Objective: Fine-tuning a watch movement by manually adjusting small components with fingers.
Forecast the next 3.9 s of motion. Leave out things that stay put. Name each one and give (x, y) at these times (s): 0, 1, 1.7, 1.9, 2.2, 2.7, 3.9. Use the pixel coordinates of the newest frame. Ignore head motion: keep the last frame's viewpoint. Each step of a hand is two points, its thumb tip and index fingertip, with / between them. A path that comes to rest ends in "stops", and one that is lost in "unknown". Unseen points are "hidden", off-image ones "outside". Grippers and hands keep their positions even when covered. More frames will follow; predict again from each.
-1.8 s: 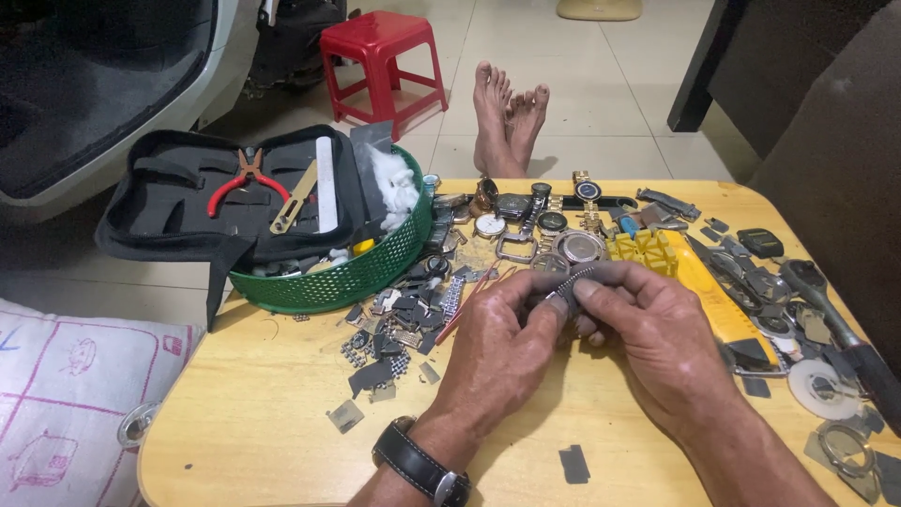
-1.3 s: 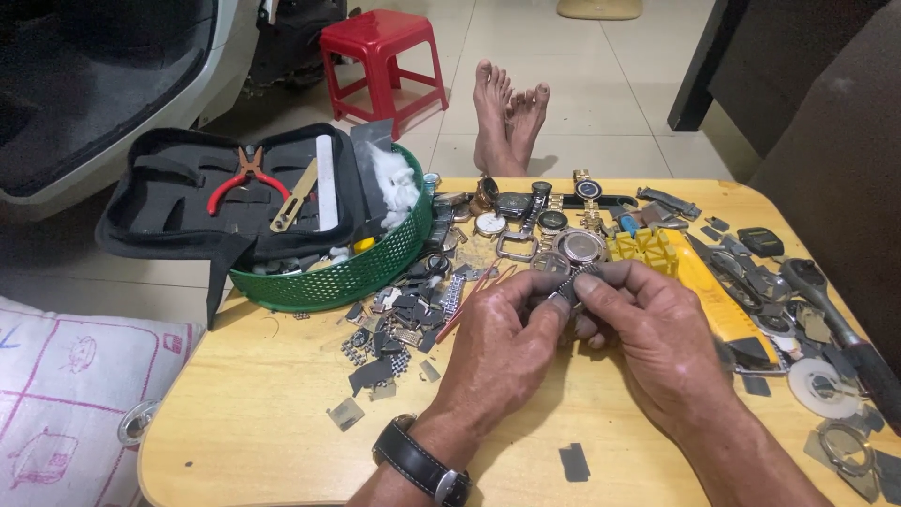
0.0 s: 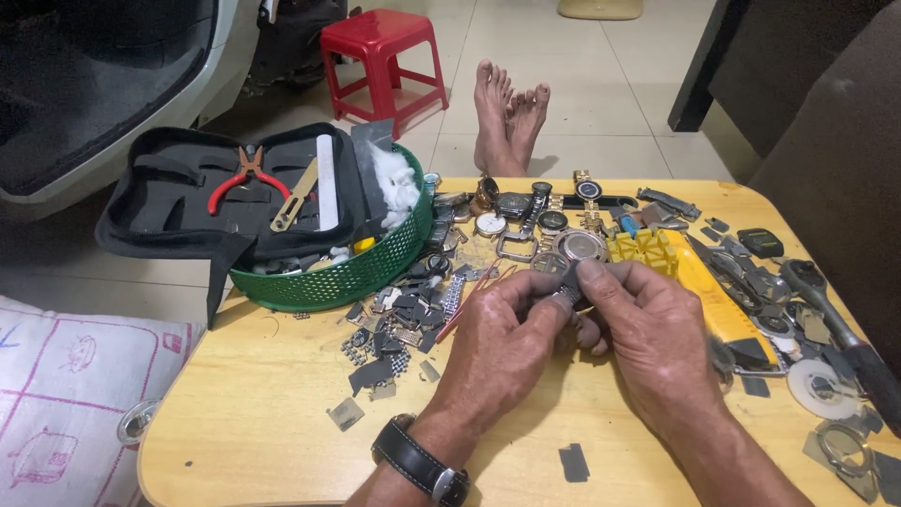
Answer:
silver metal link watch band: (573, 299) (567, 282) (577, 279) (572, 294) (578, 295) (577, 282) (576, 294)
small dark gray sandpaper piece: (572, 280) (569, 297) (572, 301) (578, 280) (591, 272) (580, 299) (591, 279)
left hand: (558, 306)/(575, 303) (553, 300)/(574, 291) (555, 299)/(573, 265) (557, 304)/(583, 273) (562, 306)/(582, 279) (559, 300)/(576, 268) (562, 312)/(537, 241)
right hand: (590, 276)/(582, 289) (584, 298)/(574, 273) (583, 300)/(577, 295) (592, 279)/(578, 294) (604, 267)/(584, 295) (590, 294)/(579, 292) (593, 287)/(586, 290)

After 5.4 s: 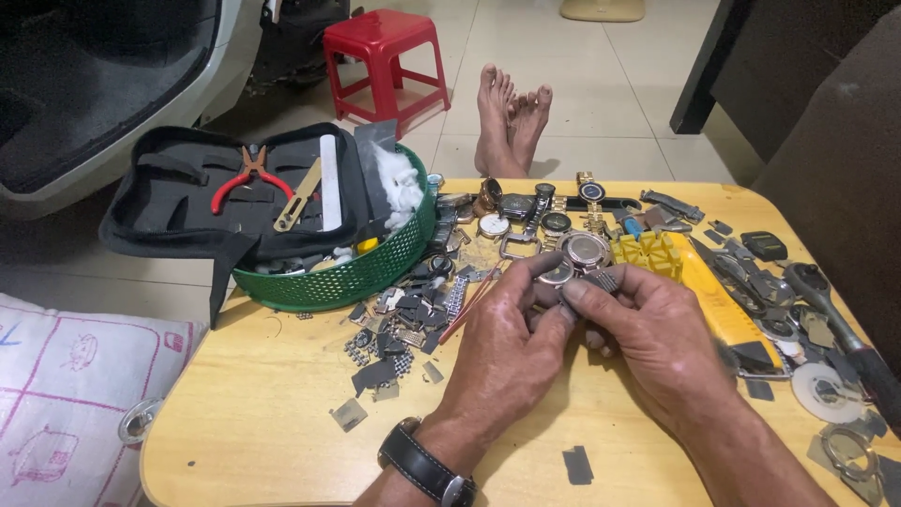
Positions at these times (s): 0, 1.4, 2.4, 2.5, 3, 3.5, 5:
silver metal link watch band: (588, 286) (579, 298) (571, 297) (559, 286) (564, 297) (579, 292) (581, 292)
small dark gray sandpaper piece: hidden (586, 274) (570, 278) (560, 283) (577, 283) (595, 284) (595, 284)
left hand: (564, 314)/(560, 255) (568, 318)/(577, 292) (561, 303)/(572, 293) (562, 301)/(573, 291) (548, 299)/(562, 290) (559, 314)/(554, 262) (563, 321)/(560, 262)
right hand: (582, 295)/(580, 288) (594, 282)/(583, 273) (580, 284)/(567, 283) (573, 287)/(557, 290) (582, 298)/(575, 283) (583, 299)/(587, 258) (581, 301)/(597, 252)

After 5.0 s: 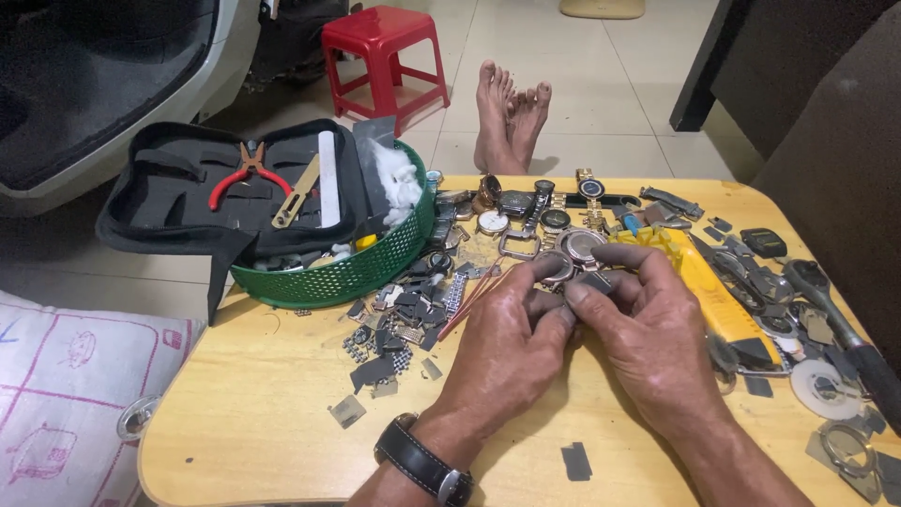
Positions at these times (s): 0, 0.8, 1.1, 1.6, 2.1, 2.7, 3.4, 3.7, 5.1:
small dark gray sandpaper piece: (594, 283) (581, 284) (569, 283) (588, 283) (593, 280) (584, 283) (586, 281) (602, 285) hidden
left hand: (561, 320)/(559, 261) (558, 318)/(555, 250) (561, 309)/(548, 237) (560, 317)/(567, 263) (567, 313)/(558, 249) (566, 309)/(556, 249) (567, 311)/(548, 245) (571, 316)/(559, 247) (563, 320)/(551, 243)
right hand: (579, 300)/(596, 251) (575, 302)/(586, 252) (582, 288)/(582, 255) (583, 296)/(604, 250) (585, 292)/(600, 254) (594, 288)/(606, 255) (597, 286)/(604, 251) (612, 271)/(620, 255) (582, 289)/(593, 257)

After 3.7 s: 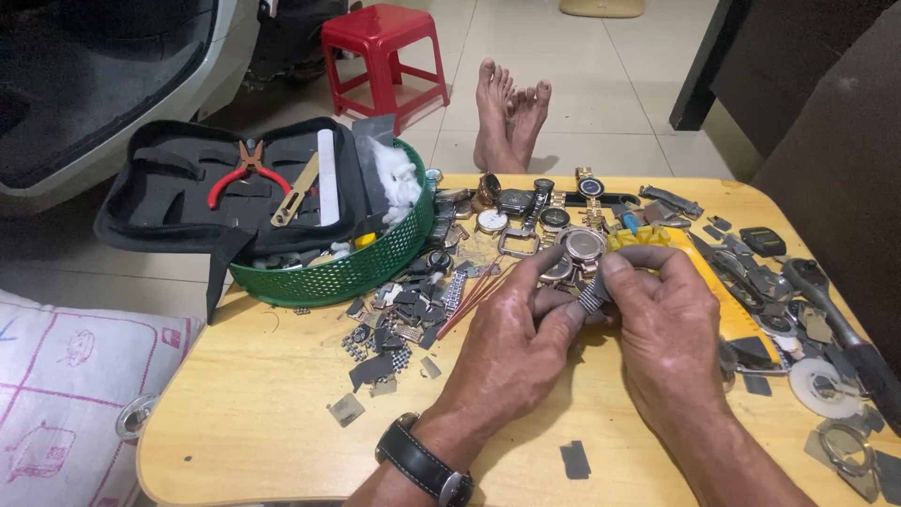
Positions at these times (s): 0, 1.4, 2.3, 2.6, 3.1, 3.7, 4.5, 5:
small dark gray sandpaper piece: (601, 283) hidden (605, 281) (596, 284) (583, 290) stops
left hand: (570, 314)/(558, 246) (562, 319)/(550, 242) (566, 317)/(549, 239) (553, 305)/(530, 240) (572, 313)/(541, 246) (567, 312)/(538, 244) (572, 322)/(541, 249) (562, 316)/(535, 246)
right hand: (611, 269)/(619, 253) (581, 287)/(592, 255) (611, 270)/(618, 252) (585, 288)/(604, 254) (592, 280)/(603, 254) (591, 282)/(605, 248) (598, 276)/(605, 255) (581, 289)/(584, 250)

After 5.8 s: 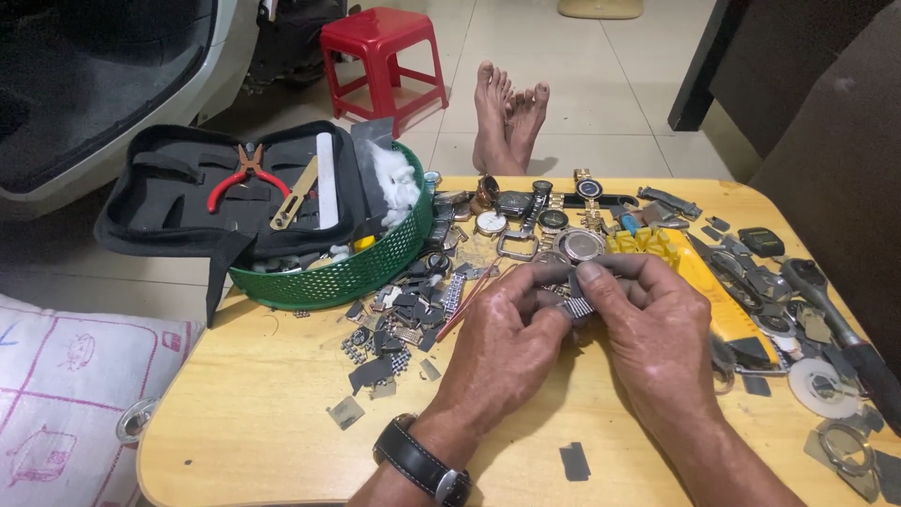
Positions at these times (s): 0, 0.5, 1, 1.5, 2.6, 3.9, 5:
silver metal link watch band: (577, 306) (580, 284) (573, 286) (579, 284) (568, 295) (563, 287) (579, 300)
small dark gray sandpaper piece: (579, 284) (574, 289) (569, 293) (566, 299) (587, 285) (579, 296) (591, 291)
left hand: (554, 318)/(570, 276) (553, 310)/(554, 258) (551, 305)/(545, 253) (551, 305)/(540, 255) (550, 306)/(539, 252) (546, 299)/(551, 258) (578, 321)/(586, 311)
right hand: (590, 280)/(592, 263) (577, 297)/(584, 256) (584, 295)/(591, 245) (580, 301)/(589, 255) (573, 304)/(580, 261) (584, 294)/(579, 267) (606, 277)/(614, 255)

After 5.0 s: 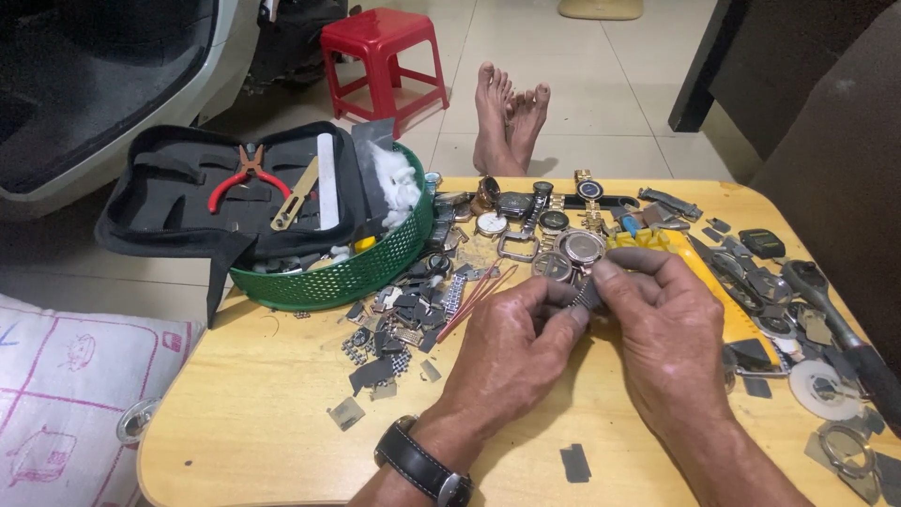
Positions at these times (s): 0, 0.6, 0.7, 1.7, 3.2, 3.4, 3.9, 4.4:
silver metal link watch band: (579, 300) (567, 293) (568, 301) (587, 322) (579, 299) (565, 297) (567, 294) (579, 298)
small dark gray sandpaper piece: (591, 292) (574, 302) (574, 297) (589, 297) (585, 294) (571, 296) (572, 293) (579, 287)
left hand: (578, 322)/(586, 311) (565, 315)/(577, 292) (566, 311)/(580, 285) (574, 335)/(577, 270) (571, 315)/(574, 301) (557, 309)/(571, 290) (561, 311)/(562, 269) (566, 314)/(558, 256)
right hand: (605, 278)/(613, 255) (581, 286)/(584, 270) (581, 282)/(589, 268) (599, 280)/(604, 263) (592, 278)/(598, 266) (582, 290)/(578, 270) (584, 290)/(597, 256) (587, 286)/(592, 262)

